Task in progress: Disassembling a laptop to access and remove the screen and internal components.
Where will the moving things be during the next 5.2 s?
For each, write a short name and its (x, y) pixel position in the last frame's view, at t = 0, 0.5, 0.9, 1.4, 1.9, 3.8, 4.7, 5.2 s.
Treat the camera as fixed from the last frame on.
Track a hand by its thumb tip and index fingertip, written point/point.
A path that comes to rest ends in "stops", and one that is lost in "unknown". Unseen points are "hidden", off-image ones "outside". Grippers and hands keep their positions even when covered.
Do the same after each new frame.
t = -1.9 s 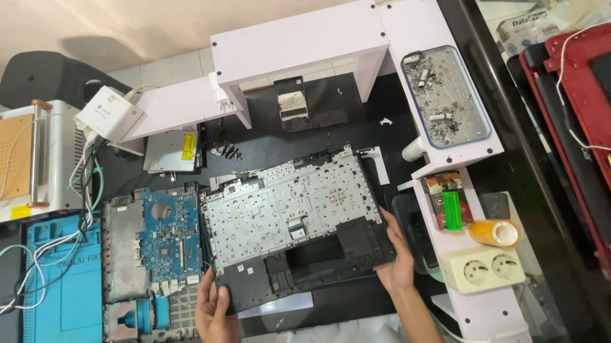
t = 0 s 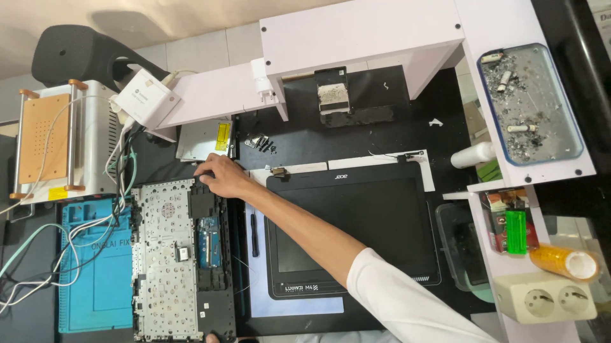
laptop keyboard top case with metal backplate: (183, 262) (301, 274) stops
right hand: (201, 178)/(197, 176) (208, 177)/(205, 168) (336, 185)/(333, 177) (413, 225)/(434, 197) (418, 224)/(439, 198) (395, 292)/(362, 244) (420, 236)/(429, 220) (387, 279)/(387, 249)

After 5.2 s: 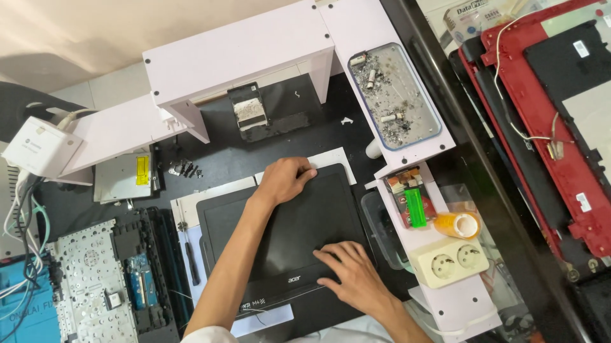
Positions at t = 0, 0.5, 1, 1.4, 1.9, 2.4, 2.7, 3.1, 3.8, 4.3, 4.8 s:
black Acer laptop screen assembly: (283, 234) (284, 234) (282, 234) (282, 233) (284, 219) (281, 207) stops
left hand: (314, 171)/(310, 170) (306, 182)/(303, 174) (296, 296)/(287, 266) (296, 287)/(287, 264) (297, 269)/(292, 248) (295, 259)/(290, 239) (294, 259)/(290, 238) (297, 256)/(290, 235) (303, 254)/(290, 235) (303, 254)/(290, 234) (296, 258)/(282, 239)
right hand: (322, 281)/(318, 253) (317, 285)/(311, 265) (317, 287)/(310, 265) (318, 282)/(311, 263) (318, 265)/(311, 243) (313, 256)/(309, 236) (311, 256)/(307, 234) (311, 254)/(308, 233) (312, 254)/(306, 234) (312, 254)/(302, 235) (317, 253)/(319, 233)

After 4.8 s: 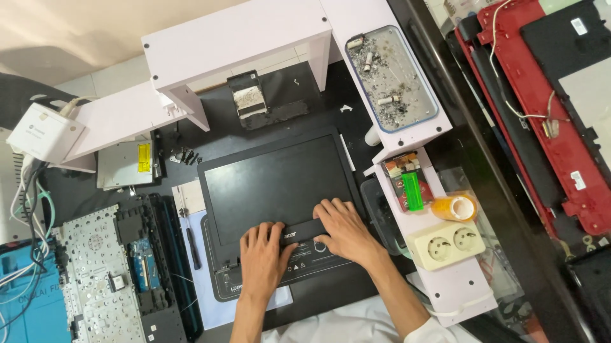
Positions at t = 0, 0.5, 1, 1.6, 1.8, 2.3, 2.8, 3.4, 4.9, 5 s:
left hand: (295, 244)/(281, 225) (276, 254)/(250, 237) (279, 256)/(250, 236) (280, 258)/(251, 239) (280, 255)/(253, 238) (269, 255)/(252, 231) (265, 256)/(249, 237) (250, 254)/(240, 238) (221, 275)/(221, 266) (221, 274)/(220, 265)
right hand: (316, 240)/(318, 220) (317, 241)/(319, 220) (315, 241)/(315, 221) (312, 245)/(316, 220) (319, 242)/(315, 220) (321, 242)/(316, 222) (340, 236)/(337, 207) (349, 239)/(353, 226) (350, 238)/(353, 232) (349, 239)/(352, 232)

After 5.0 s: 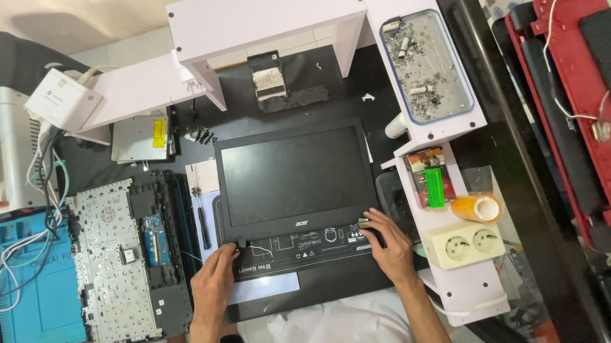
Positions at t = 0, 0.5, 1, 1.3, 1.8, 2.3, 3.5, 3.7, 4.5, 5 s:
left hand: (231, 256)/(231, 246) (229, 256)/(228, 249) (227, 254)/(228, 247) (227, 253)/(229, 246) (229, 251)/(230, 244) (227, 253)/(230, 243) (255, 237)/(250, 214) (256, 237)/(250, 216) (328, 227)/(321, 205) (354, 217)/(350, 196)
right hand: (364, 229)/(367, 223) (367, 228)/(367, 226) (367, 227)/(369, 228) (365, 228)/(368, 226) (304, 242)/(305, 219) (279, 232)/(280, 213) (290, 233)/(287, 210) (318, 224)/(318, 201) (358, 224)/(368, 202) (364, 222)/(374, 215)

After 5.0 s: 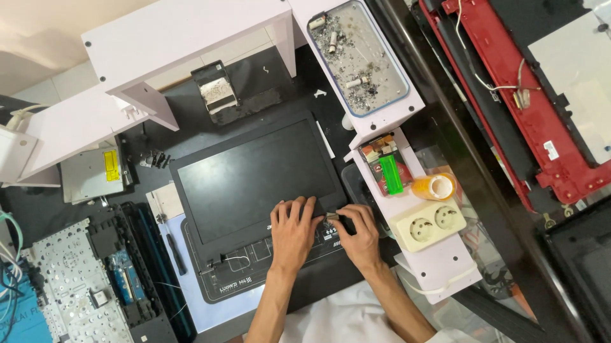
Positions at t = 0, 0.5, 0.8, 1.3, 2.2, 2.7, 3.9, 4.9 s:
left hand: (320, 216)/(313, 196) (321, 220)/(319, 197) (324, 222)/(323, 214) (323, 223)/(322, 217) (323, 223)/(322, 217) (309, 225)/(310, 206) (305, 225)/(301, 202) (231, 248)/(211, 234)
right hand: (333, 219)/(340, 211) (336, 224)/(334, 229) (337, 218)/(338, 209) (339, 218)/(339, 213) (343, 217)/(343, 218) (335, 224)/(345, 213) (341, 209)/(343, 189) (340, 201)/(336, 184)

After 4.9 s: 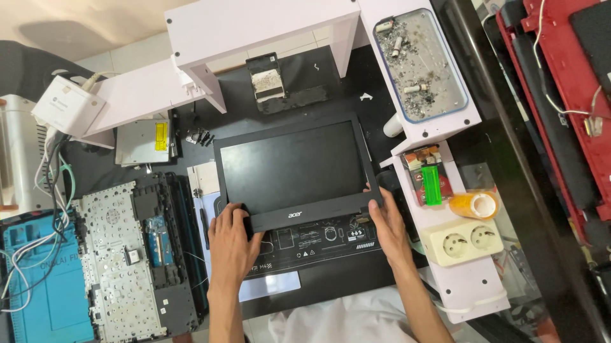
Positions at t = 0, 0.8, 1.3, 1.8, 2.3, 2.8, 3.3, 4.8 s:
left hand: (260, 230)/(244, 213) (238, 221)/(232, 203) (230, 207)/(227, 193) (238, 214)/(234, 198) (241, 207)/(230, 192) (263, 211)/(246, 206) (233, 169)/(223, 160) (216, 139)/(207, 145)
right hand: (373, 201)/(370, 185) (391, 196)/(373, 183) (345, 207)/(357, 197) (248, 211)/(239, 185) (242, 211)/(231, 182) (234, 208)/(221, 184) (229, 207)/(223, 182) (228, 204)/(222, 179)

